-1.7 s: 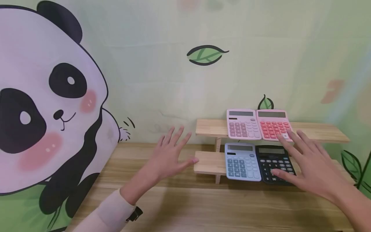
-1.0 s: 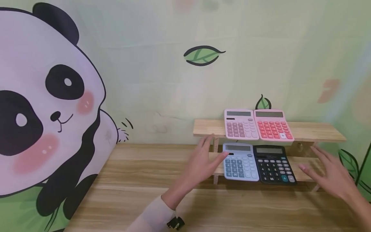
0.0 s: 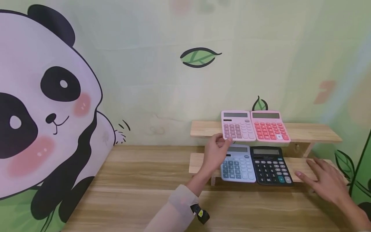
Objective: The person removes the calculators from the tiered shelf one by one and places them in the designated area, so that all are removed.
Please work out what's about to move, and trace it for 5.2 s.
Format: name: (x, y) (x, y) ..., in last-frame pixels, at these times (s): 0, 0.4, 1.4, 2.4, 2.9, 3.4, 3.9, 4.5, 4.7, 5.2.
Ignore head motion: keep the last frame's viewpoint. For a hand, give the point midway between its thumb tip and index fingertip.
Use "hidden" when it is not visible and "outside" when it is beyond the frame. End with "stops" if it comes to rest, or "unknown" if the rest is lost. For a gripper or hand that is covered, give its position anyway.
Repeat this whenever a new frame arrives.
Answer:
pale pink calculator: (238, 126) (238, 125) (207, 129) (147, 143) (138, 155) (136, 159) stops
left hand: (221, 133) (223, 132) (191, 136) (137, 149) (129, 160) (126, 163) (125, 163) unknown

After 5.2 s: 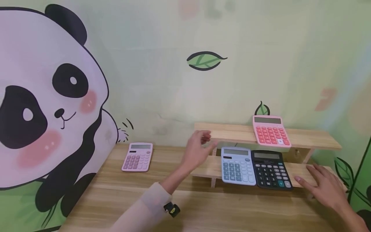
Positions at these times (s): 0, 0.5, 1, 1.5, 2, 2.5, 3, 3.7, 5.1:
pink calculator with coral keys: (271, 131) (271, 131) (271, 131) (272, 131) (271, 132) (268, 135) (269, 135) (231, 126) (166, 153)
left hand: (210, 136) (247, 143) (252, 141) (253, 141) (255, 141) (252, 142) (252, 138) (215, 133) (158, 156)

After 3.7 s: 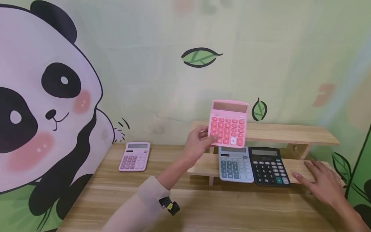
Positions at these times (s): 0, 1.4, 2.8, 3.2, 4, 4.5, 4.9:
pink calculator with coral keys: (228, 124) (163, 152) (163, 158) stops
left hand: (211, 132) (155, 155) (153, 162) (152, 164) (202, 162) (220, 174) (219, 171)

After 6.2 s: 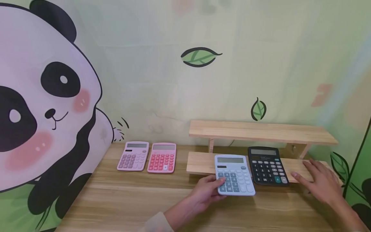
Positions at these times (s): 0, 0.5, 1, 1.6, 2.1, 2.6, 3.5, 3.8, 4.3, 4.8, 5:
light blue calculator: (234, 175) (205, 170) (157, 158) (125, 170) (123, 177) stops
left hand: (220, 172) (194, 167) (148, 158) (119, 168) (116, 173) (115, 174) (116, 170) (141, 161) (199, 157) (234, 165) (242, 171)

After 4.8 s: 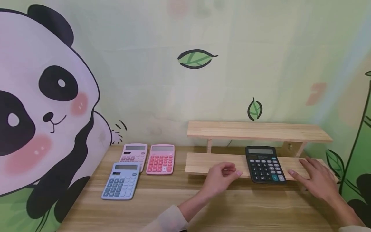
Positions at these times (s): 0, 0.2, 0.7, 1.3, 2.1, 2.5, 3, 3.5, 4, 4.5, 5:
black calculator: (265, 165) (265, 165) (265, 165) (266, 165) (261, 171) (258, 172) (217, 173) (166, 162) (154, 172) (156, 181) (155, 181)
left hand: (232, 165) (240, 171) (249, 174) (248, 172) (246, 174) (242, 172) (205, 173) (158, 165) (144, 172) (145, 179) (144, 180)

